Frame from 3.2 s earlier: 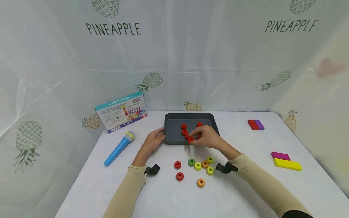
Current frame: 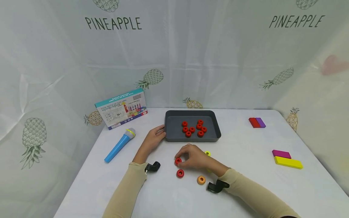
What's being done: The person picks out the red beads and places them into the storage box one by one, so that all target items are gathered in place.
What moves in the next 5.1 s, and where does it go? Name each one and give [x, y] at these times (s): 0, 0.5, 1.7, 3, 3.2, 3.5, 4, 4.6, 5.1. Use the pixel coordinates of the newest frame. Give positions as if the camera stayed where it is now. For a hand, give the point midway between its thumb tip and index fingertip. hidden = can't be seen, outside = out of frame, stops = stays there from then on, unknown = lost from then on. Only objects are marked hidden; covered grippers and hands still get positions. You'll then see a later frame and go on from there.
red bead: [178, 161] [177, 147] [175, 132] stops
red bead: [180, 173] [180, 173] [180, 173] [180, 173] [180, 173] [180, 173] [179, 174] [180, 173] [181, 165]
right hand: [177, 164] [177, 150] [174, 134] [175, 138] [175, 148] [175, 164] [177, 172] [178, 177] [179, 168]

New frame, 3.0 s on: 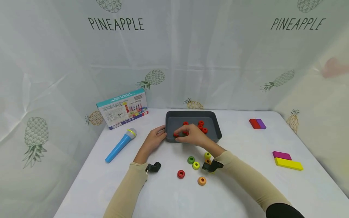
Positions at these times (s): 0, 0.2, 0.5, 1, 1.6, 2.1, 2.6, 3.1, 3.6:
red bead: [181, 174] [181, 174] [181, 174] [180, 174] [181, 174] [182, 165] [179, 145] [178, 133] [177, 128]
right hand: [176, 138] [176, 149] [176, 164] [178, 172] [179, 178] [180, 168] [179, 147] [177, 135] [176, 129]

